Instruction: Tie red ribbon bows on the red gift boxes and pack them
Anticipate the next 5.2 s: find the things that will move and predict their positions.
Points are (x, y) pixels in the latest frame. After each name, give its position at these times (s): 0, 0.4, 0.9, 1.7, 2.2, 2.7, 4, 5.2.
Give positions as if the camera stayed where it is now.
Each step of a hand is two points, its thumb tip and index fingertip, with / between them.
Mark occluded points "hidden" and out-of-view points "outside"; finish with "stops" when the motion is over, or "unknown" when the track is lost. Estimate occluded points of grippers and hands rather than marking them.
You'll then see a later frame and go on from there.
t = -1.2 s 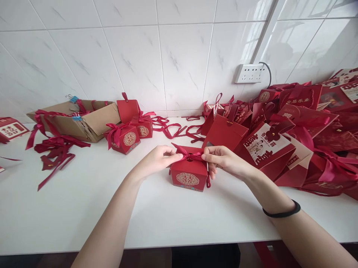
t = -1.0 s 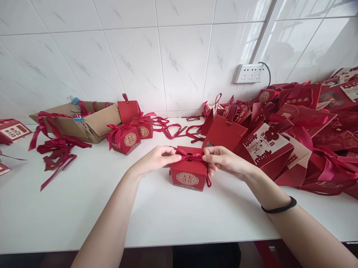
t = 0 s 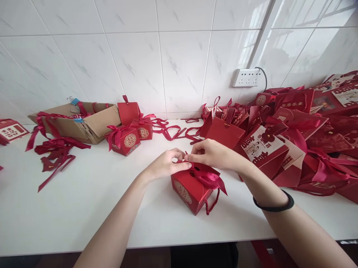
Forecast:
red gift box with gold emblem, cord handle and ribbon bow: (194, 185) (194, 186) (194, 184) (196, 187) (198, 187) (196, 187) (186, 156) (191, 153)
left hand: (192, 164)/(180, 166) (197, 168)/(182, 167) (199, 168)/(180, 167) (199, 165)/(184, 168) (199, 183)/(192, 154) (196, 166)/(198, 158) (172, 144)/(172, 143) (177, 150)/(176, 155)
right hand: (184, 159)/(196, 164) (191, 154)/(199, 163) (195, 146)/(203, 156) (221, 198)/(232, 207) (234, 182)/(251, 182) (239, 214)/(245, 211) (195, 169)/(191, 138) (198, 145)/(200, 147)

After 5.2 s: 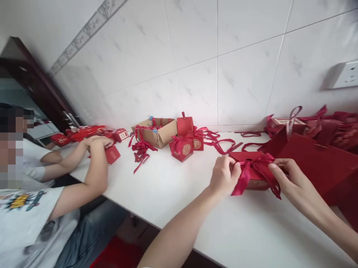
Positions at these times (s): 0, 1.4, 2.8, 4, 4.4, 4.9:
red gift box with gold emblem, cord handle and ribbon bow: (253, 170) (243, 166) (248, 169) (250, 169) stops
left hand: (235, 164)/(233, 169) (231, 162)/(229, 168) (241, 167)/(234, 175) (236, 162)/(229, 170) (238, 163)/(229, 172) (243, 166)/(240, 171)
right hand: (264, 163)/(267, 166) (263, 163)/(263, 173) (256, 174)/(252, 172) (271, 165)/(280, 175) (270, 162)/(279, 177) (268, 164)/(276, 173)

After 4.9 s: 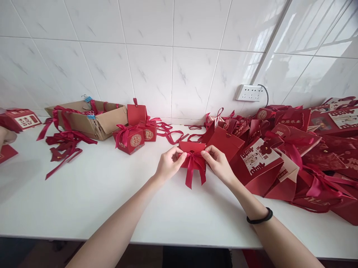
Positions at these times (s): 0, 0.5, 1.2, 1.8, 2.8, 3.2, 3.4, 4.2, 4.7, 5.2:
left hand: (186, 154)/(183, 159) (182, 150)/(180, 156) (179, 151)/(177, 155) (182, 155)/(178, 158) (181, 151)/(180, 155) (182, 150)/(180, 154) (185, 151)/(182, 156) (190, 153)/(179, 139) stops
right hand: (202, 150)/(206, 157) (200, 151)/(204, 155) (201, 153)/(205, 159) (202, 151)/(205, 157) (202, 149)/(204, 157) (200, 150)/(205, 151) (192, 155)/(203, 148) (190, 162)/(200, 144) (191, 173)/(198, 140) (196, 169)/(200, 137)

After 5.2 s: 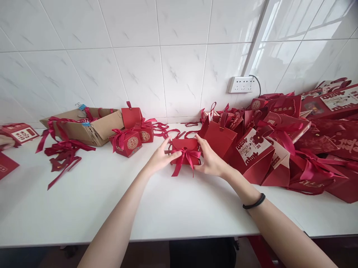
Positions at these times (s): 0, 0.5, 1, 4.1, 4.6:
red gift box with gold emblem, cord handle and ribbon bow: (185, 152) (188, 145) (184, 145) hidden hidden
left hand: (180, 149)/(172, 137) (180, 148)/(178, 151) (190, 164)/(196, 166) unknown

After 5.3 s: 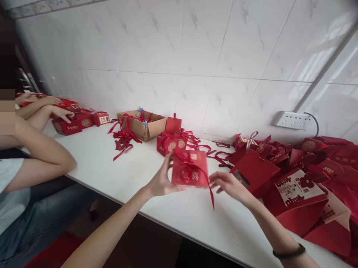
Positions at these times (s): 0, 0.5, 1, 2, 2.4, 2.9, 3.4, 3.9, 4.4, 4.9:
red gift box with rounded flaps, white label and ribbon bow: (189, 168) (220, 169) (211, 171) (212, 170) (213, 171) (213, 169) (212, 169) (213, 168) (215, 169) (211, 170)
left hand: (187, 188)/(180, 152) (212, 162)/(210, 149) (209, 162)/(205, 155) (219, 171)/(208, 156) (221, 172)/(209, 156) (219, 170)/(207, 155) (216, 163)/(209, 154) (210, 160)/(206, 160) (209, 158)/(205, 164) (221, 170)/(210, 154)
right hand: (209, 181)/(207, 182) (236, 165)/(221, 163) (230, 173)/(223, 161) (226, 178)/(236, 193) (225, 185)/(237, 202) (225, 175)/(235, 184) (223, 167)/(225, 158) (222, 167)/(228, 159) (224, 166)/(226, 160) (223, 171)/(222, 159)

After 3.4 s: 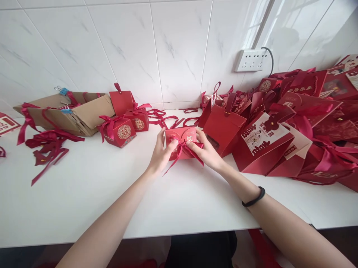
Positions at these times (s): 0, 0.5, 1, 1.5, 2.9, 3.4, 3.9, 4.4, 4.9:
left hand: (177, 139)/(169, 130) (170, 138)/(165, 139) (168, 136)/(166, 145) (184, 146)/(169, 130) (183, 144)/(165, 133) unknown
right hand: (186, 140)/(189, 128) (186, 141)/(193, 128) (188, 140)/(191, 129) (186, 147)/(186, 130) (160, 172)/(168, 186) (175, 208)/(185, 210) (189, 140)/(197, 147) (194, 138)/(199, 142) (197, 141)/(202, 146)

